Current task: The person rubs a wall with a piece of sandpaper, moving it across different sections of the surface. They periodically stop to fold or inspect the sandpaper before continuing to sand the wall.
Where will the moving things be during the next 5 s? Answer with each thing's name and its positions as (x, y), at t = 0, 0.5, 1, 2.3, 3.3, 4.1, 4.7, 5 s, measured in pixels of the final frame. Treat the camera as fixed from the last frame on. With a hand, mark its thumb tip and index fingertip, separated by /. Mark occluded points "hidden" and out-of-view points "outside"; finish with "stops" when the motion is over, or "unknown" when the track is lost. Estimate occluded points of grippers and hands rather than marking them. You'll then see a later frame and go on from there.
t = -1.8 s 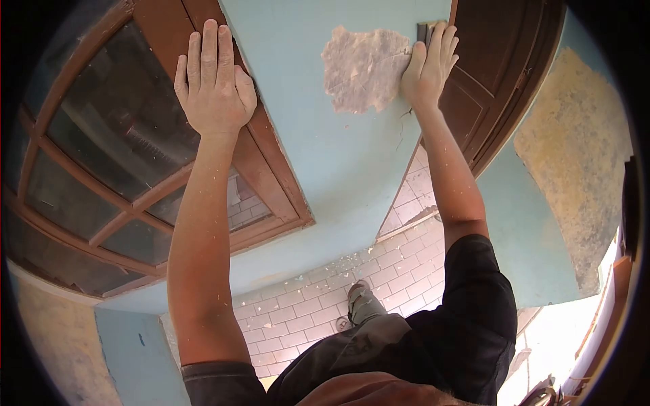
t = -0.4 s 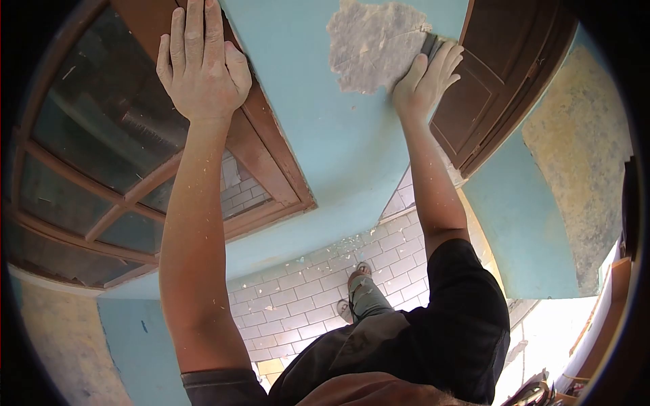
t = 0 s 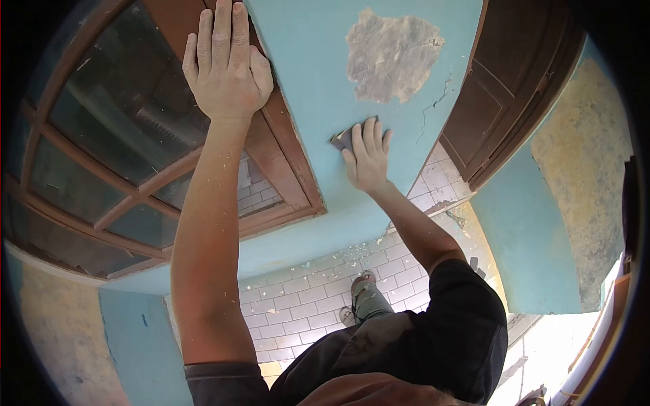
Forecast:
dark gray folded sandpaper: (347, 139) (361, 158) (400, 214) (338, 310) (324, 319) (344, 309) (357, 307) (352, 284)
left hand: (244, 46)/(235, 3) (239, 50)/(231, 5) (383, 209)/(375, 184) (330, 314)/(315, 283) (316, 315)/(303, 287) (315, 316)/(317, 289) (338, 312)/(334, 285) (345, 309)/(348, 301)
right hand: (345, 150)/(355, 125) (354, 173)/(363, 151) (412, 215)/(412, 191) (358, 293)/(357, 253) (348, 327)/(346, 306) (356, 306)/(343, 270) (363, 304)/(358, 259) (377, 277)/(358, 254)

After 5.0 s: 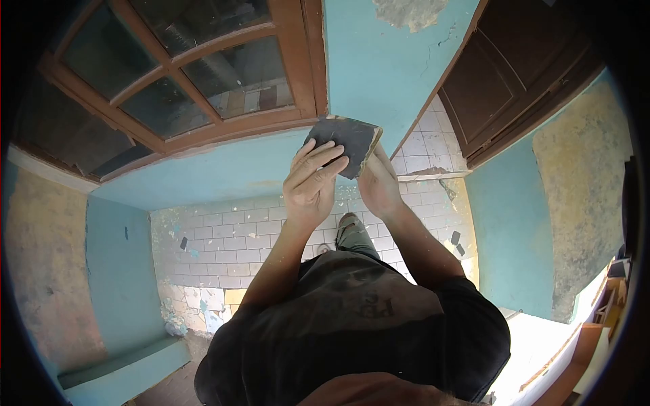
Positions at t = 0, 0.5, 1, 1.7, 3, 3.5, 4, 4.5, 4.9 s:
dark gray folded sandpaper: (345, 144) (349, 151) (372, 109) (476, 25) hidden (401, 44) (464, 14) (437, 26) (436, 25)
left hand: (335, 165)/(340, 151) (335, 156)/(334, 139) (359, 100)/(352, 83) outside unknown
right hand: (368, 146)/(354, 128) (381, 134)/(364, 110) (374, 102)/(376, 75) (475, 24)/(496, 13) unknown

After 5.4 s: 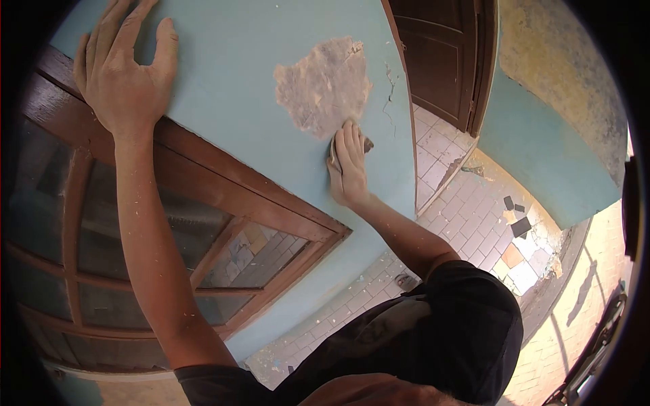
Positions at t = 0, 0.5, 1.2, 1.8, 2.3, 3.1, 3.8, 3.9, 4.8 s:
dark gray folded sandpaper: (349, 148) (340, 154) (319, 109) (319, 135) (299, 117) (337, 157) (315, 159) (315, 181) (380, 74)
left hand: (143, 36)/(141, 5) (173, 41)/(173, 12) (154, 31)/(147, 4) (156, 31)/(148, 1) (155, 32)/outside (164, 17)/outside (165, 17)/outside (166, 17)/outside (163, 19)/outside
right hand: (337, 134)/(345, 107) (329, 155)/(332, 127) (301, 115)/(305, 77) (302, 149)/(301, 119) (286, 146)/(278, 113) (326, 153)/(336, 124) (299, 162)/(310, 128) (297, 187)/(299, 154) (357, 80)/(378, 50)

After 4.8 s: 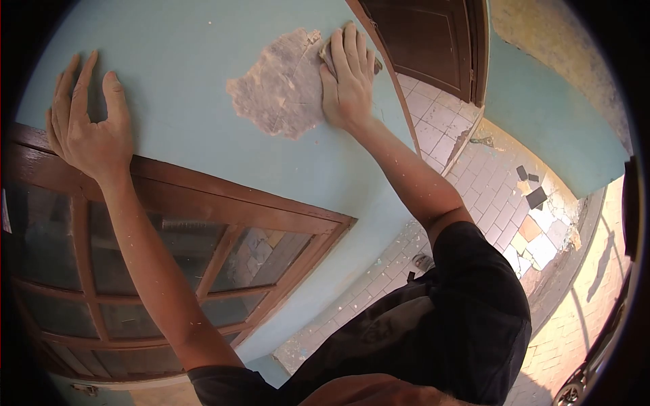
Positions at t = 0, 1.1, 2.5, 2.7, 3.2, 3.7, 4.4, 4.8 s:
dark gray folded sandpaper: (349, 59) outside (248, 98) (231, 76) (182, 10) (301, 20) (340, 148) (376, 113)
left hand: (109, 70)/(98, 53) (136, 63)/(123, 26) (95, 80)/(82, 51) (82, 90)/(75, 53) (84, 90)/(79, 51) (93, 80)/(90, 51) (110, 73)/(97, 53) (121, 68)/(94, 57)
right hand: (327, 69)/(342, 34) (299, 28)/outside (231, 112)/(212, 77) outside (170, 45)/(170, 3) (290, 51)/(292, 20) (325, 154)/(335, 124) (366, 108)/(387, 92)

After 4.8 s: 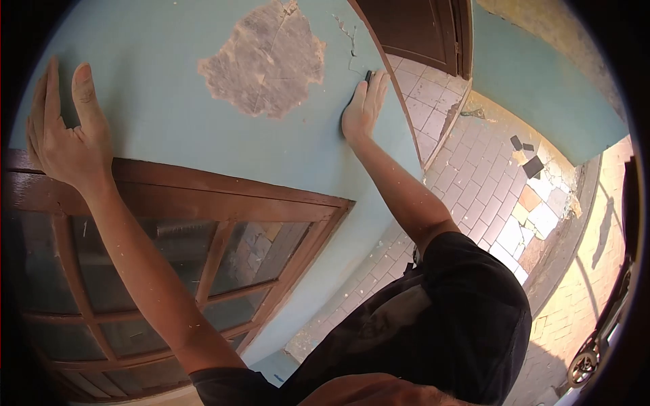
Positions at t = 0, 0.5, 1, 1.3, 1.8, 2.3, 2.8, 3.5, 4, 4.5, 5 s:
dark gray folded sandpaper: (365, 86) (361, 63) (350, 44) (398, 116) (387, 104) (390, 88) (365, 121) (372, 93) (391, 70) (380, 77) (348, 130)
left hand: (86, 68)/(60, 63) (112, 74)/(82, 63) (263, 135)/(213, 111) (277, 143)/(213, 113) (265, 144)/(210, 115) (255, 139)/(205, 121) (250, 135)/(207, 119) (253, 141)/(222, 123) (248, 143)/(223, 125) (248, 148)/(223, 128) (251, 147)/(227, 128)
right hand: (354, 83)/(374, 64) (349, 75)/(368, 52) (341, 63)/(360, 34) (387, 108)/(402, 97) (367, 115)/(389, 101) (362, 100)/(388, 86) (340, 132)/(370, 107) (347, 113)/(373, 88) (367, 84)/(397, 72) (357, 94)/(384, 79) (326, 147)/(358, 117)

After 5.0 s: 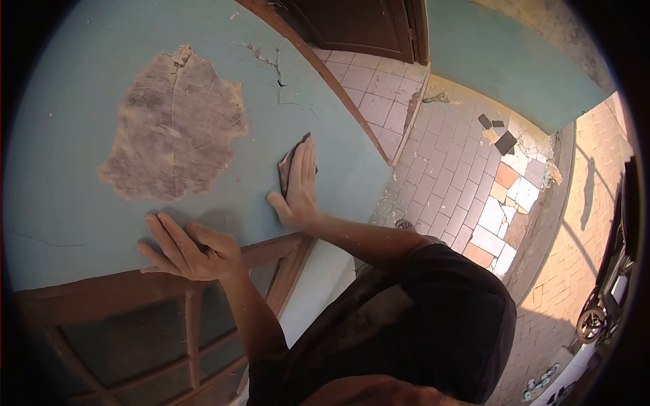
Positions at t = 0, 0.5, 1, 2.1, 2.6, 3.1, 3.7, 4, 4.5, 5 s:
dark gray folded sandpaper: (295, 166) (288, 208) (280, 202) (288, 137) (269, 201) (321, 89) (225, 89) (340, 145) (345, 233) (208, 317)
left hand: (189, 227)/(159, 212) (202, 223)/(179, 206) (209, 221)/(186, 204) (212, 221)/(191, 203) (216, 221)/(195, 203) (216, 225)/(195, 208) (220, 223)/(199, 202) (251, 211)/(216, 199) (323, 242)/(332, 208) (226, 287)/(201, 279)
right hand: (273, 191)/(304, 147) (276, 215)/(294, 179) (277, 209)/(283, 176) (280, 165)/(283, 136) (268, 204)/(265, 177) (309, 117)/(322, 92) (241, 128)/(241, 82) (335, 158)/(337, 139) (348, 211)/(341, 214) (332, 21)/(305, 40)

